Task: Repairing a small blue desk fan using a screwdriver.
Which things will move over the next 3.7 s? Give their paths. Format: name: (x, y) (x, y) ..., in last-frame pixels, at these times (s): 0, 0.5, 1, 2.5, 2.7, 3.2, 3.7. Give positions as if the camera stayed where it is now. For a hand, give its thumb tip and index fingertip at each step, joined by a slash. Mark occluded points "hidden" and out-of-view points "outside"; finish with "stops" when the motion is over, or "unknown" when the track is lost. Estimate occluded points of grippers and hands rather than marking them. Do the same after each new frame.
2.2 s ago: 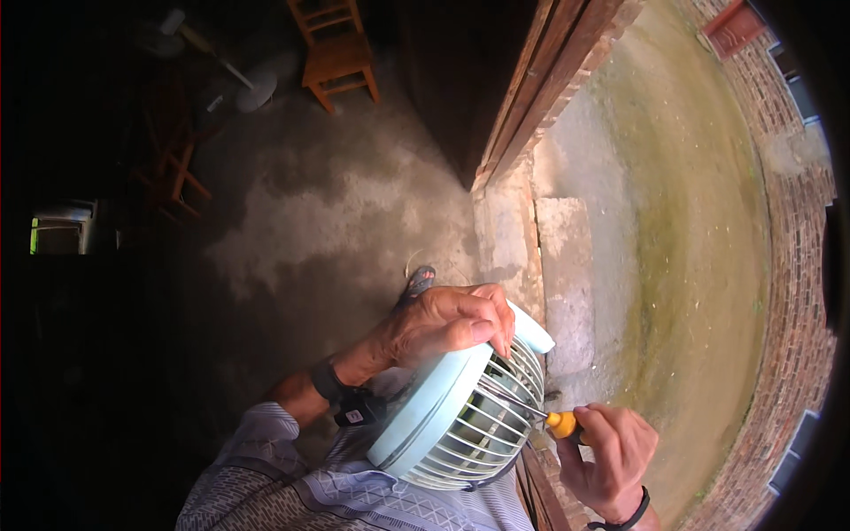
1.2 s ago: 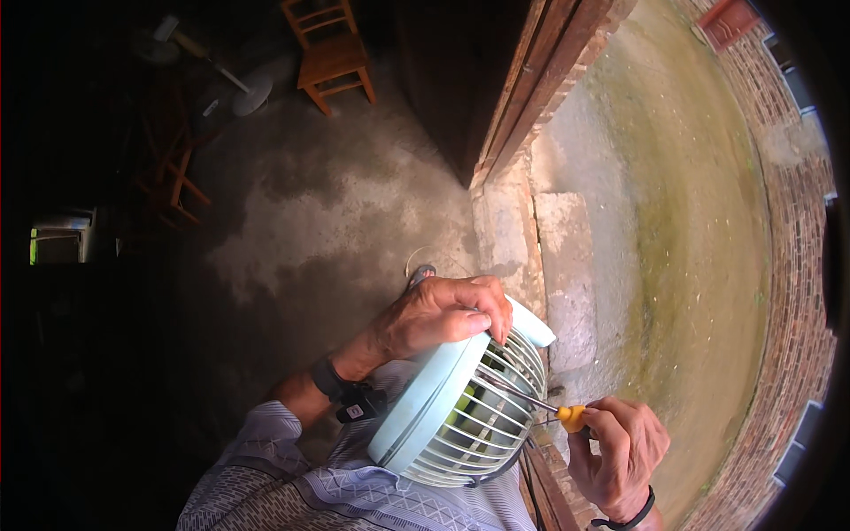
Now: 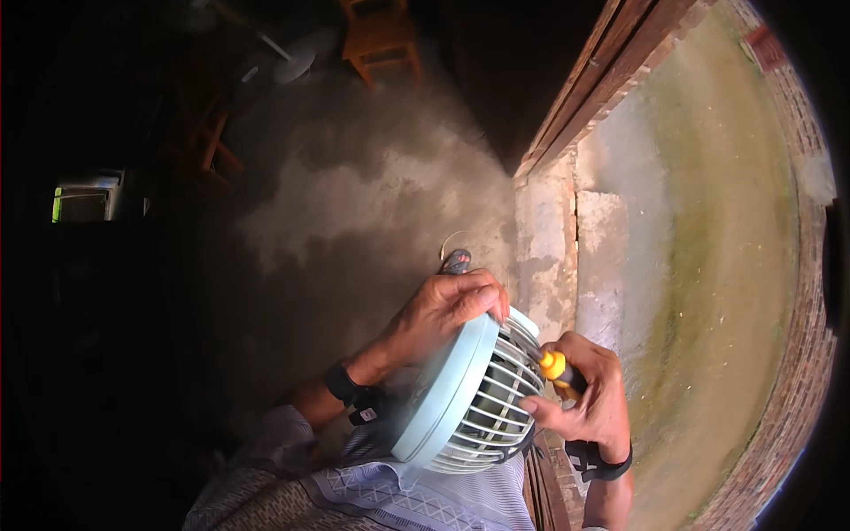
small light blue desk fan: (467, 394) (463, 390) (467, 398) (516, 398) (516, 400) (513, 405) (487, 409)
yellow and black screwdriver: (554, 365) (536, 355) (542, 377) (609, 400) (599, 403) (604, 425) (586, 433)
left hand: (495, 292)/(492, 327) (455, 353)/(485, 325) (451, 384)/(471, 359) (482, 315)/(495, 335) (472, 310)/(493, 332) (467, 305)/(486, 297) (466, 329)/(478, 334)
right hand: (519, 407)/(546, 364) (516, 395)/(532, 349) (518, 412)/(541, 365) (569, 430)/(601, 386) (562, 429)/(594, 385) (563, 448)/(598, 407) (544, 462)/(587, 414)

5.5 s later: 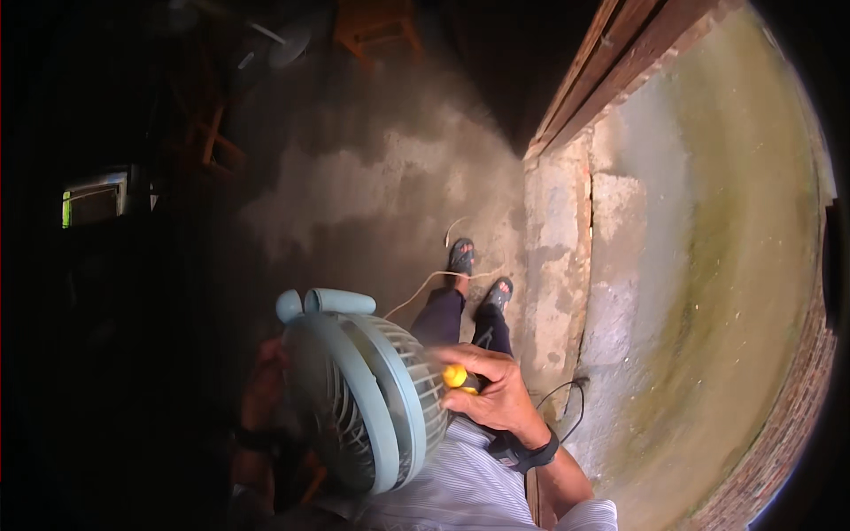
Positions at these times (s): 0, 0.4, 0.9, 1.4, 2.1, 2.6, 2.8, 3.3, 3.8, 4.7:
small light blue desk fan: (361, 398) (380, 416) (366, 409) (340, 397) (363, 423) (372, 444) (369, 438) (354, 418) (377, 394) (398, 392)
yellow and black screwdriver: (456, 377) (460, 389) (435, 393) (407, 399) (422, 429) (429, 449) (423, 448) (408, 435) (427, 420) (444, 427)
left hand: (280, 354)/(285, 337) (306, 391)/(296, 371) (303, 383)/(304, 365) (287, 364)/(293, 352) (320, 394)/(326, 369) (340, 403)/(340, 390) (343, 397)/(343, 386) (335, 374)/(338, 362) (325, 366)/(329, 359) (358, 371)/(362, 358)
right hand: (440, 403)/(436, 355) (452, 428)/(451, 386) (418, 429)/(430, 389) (387, 424)/(402, 391) (414, 451)/(419, 427) (423, 467)/(427, 453) (416, 465)/(420, 453) (399, 446)/(404, 439) (414, 429)/(421, 426) (426, 427)/(434, 425)

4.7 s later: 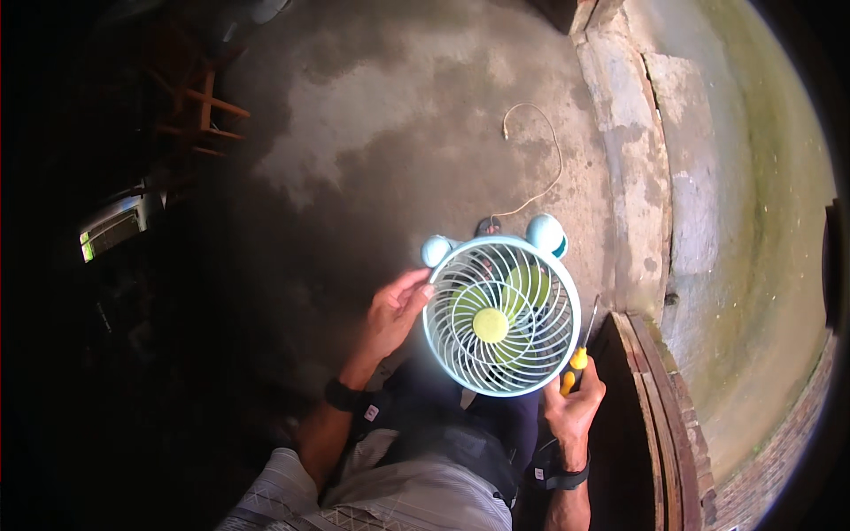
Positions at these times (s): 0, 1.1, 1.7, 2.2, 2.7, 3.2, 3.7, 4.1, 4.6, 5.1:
small light blue desk fan: (501, 315) (542, 373) (525, 382) (521, 398) (525, 421) (557, 401) (416, 518) (417, 526) outside outside
yellow and black screwdriver: (579, 360) (616, 425) (612, 446) (614, 463) (636, 463) hidden hidden hidden outside outside
left hand: (431, 291)/(434, 271) (461, 354)/(470, 317) (421, 355)/(442, 316) (401, 381)/(427, 315) (383, 434)/(407, 334) (320, 529)/(279, 479) outside/(213, 505) outside outside/(386, 500) outside/(430, 484)
right hand: (552, 366)/(563, 360) (586, 428)/(609, 407) (578, 449)/(616, 422) (572, 463)/(612, 433) (586, 463)/(625, 441) (592, 447)/(599, 414) (518, 476)/(516, 443) (524, 477)/(523, 441) outside outside/(488, 528)

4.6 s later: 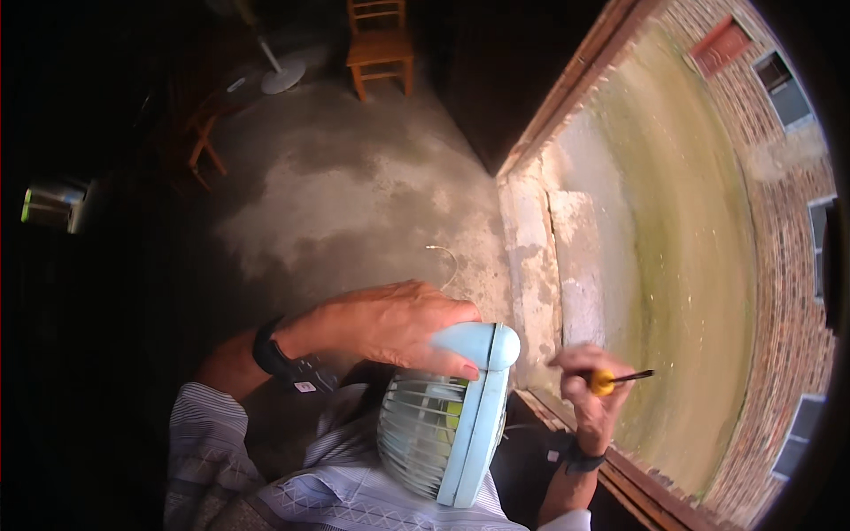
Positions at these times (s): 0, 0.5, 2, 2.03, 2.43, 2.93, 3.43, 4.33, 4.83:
small light blue desk fan: (445, 425) (453, 427) (444, 396) (443, 394) (446, 386) (441, 393) (457, 390) (462, 404) (446, 403)
yellow and black screwdriver: (603, 382) (543, 352) (528, 385) (526, 388) (505, 378) (472, 327) (484, 317) (519, 341) (453, 327)
left hand: (468, 381)/(466, 335) (485, 383)/(473, 347) (489, 332)/(454, 325) (486, 333)/(453, 325) (442, 316)/(452, 307) (430, 297)/(438, 311) (433, 299)/(448, 308) (473, 321)/(472, 331) (402, 326)/(414, 331)
right hand: (559, 384)/(562, 363) (498, 377)/(511, 353) (493, 399)/(502, 374) (489, 415)/(498, 383) (471, 390)/(478, 362) (470, 344)/(470, 338) (471, 335)/(470, 328) (493, 354)/(499, 355) (446, 343)/(445, 336)

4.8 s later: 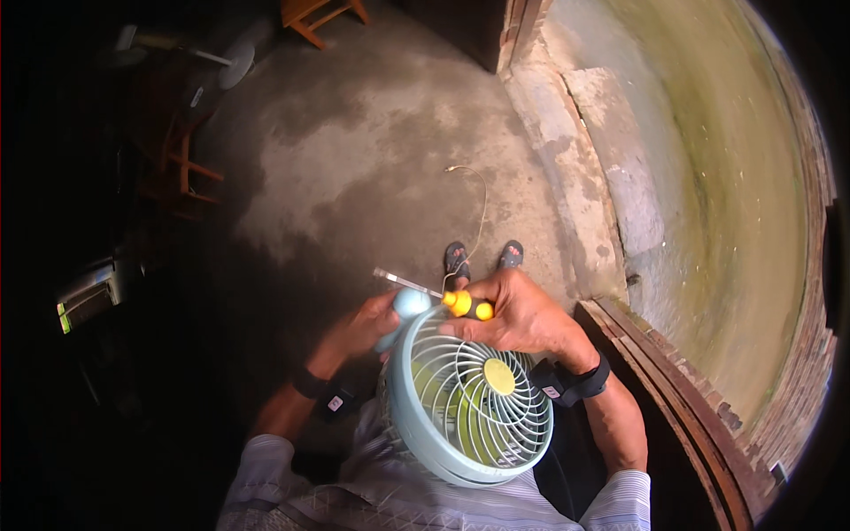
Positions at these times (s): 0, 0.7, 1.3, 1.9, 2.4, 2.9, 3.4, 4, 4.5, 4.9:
small light blue desk fan: (469, 394) (450, 292) (422, 255) (428, 246) (418, 244) (405, 249) (384, 251) (384, 237) (407, 230) (485, 215)
yellow and black screwdriver: (458, 303) (572, 321) (466, 338) (464, 332) (471, 327) (458, 325) (413, 329) (413, 327) (419, 327) (458, 323)
left hand: (397, 316)/(425, 303) (375, 292)/(386, 291) (372, 295)/(392, 299) (376, 294)/(395, 285) (369, 300)/(397, 295) (365, 307)/(388, 301) (341, 311)/(360, 300) (328, 308)/(340, 288) (333, 309)/(333, 275) (404, 302)/(379, 265)
right hand: (451, 329)/(453, 313) (558, 326)/(551, 334) (480, 354)/(481, 337) (481, 350)/(476, 329) (491, 345)/(486, 323) (477, 335)/(474, 322) (429, 362)/(420, 340) (427, 347)/(432, 326) (433, 338)/(431, 339) (476, 304)/(450, 341)

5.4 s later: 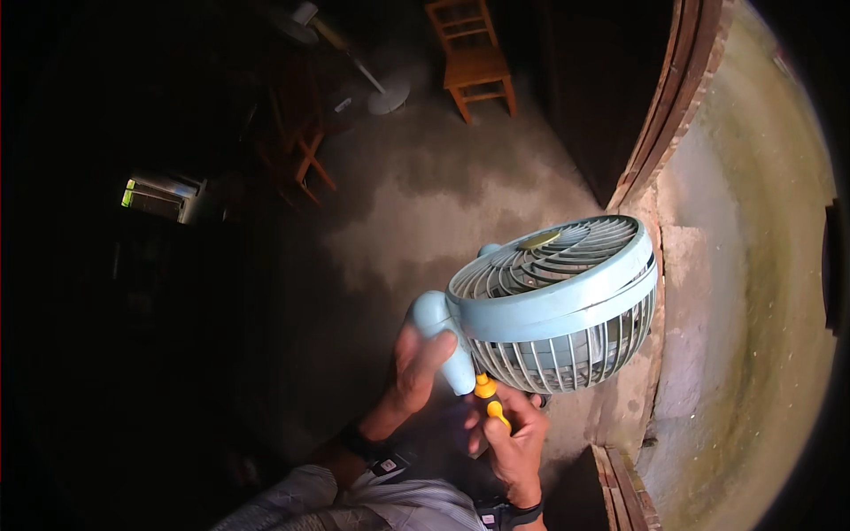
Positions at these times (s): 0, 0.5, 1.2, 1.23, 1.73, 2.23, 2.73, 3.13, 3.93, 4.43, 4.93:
small light blue desk fan: (552, 303) (511, 252) (454, 245) (455, 250) (497, 288) (513, 312) (494, 298) (483, 290) (470, 276) (463, 286) (452, 314)
yellow and black screwdriver: (485, 386) (448, 360) (408, 373) (405, 375) (458, 407) (613, 410) (573, 413) (568, 392) (544, 368) (548, 346) (556, 314)
left hand: (442, 337)/(449, 315) (374, 302)/(390, 267) (319, 296)/(346, 262) (321, 298)/(347, 265) (383, 313)/(396, 287) (442, 344)/(433, 311) (447, 315)/(447, 303) (450, 306)/(453, 304) (440, 288)/(444, 286) (433, 298)/(434, 294) (424, 322)/(422, 317)
right hand: (494, 407)/(483, 391) (448, 385)/(468, 371) (412, 391)/(422, 376) (414, 390)/(408, 386) (451, 414)/(470, 409) (583, 403)/(586, 396) (561, 415)/(564, 418) (567, 394)/(568, 398) (544, 372)/(544, 374) (545, 350)/(549, 351) (552, 322)/(558, 323)

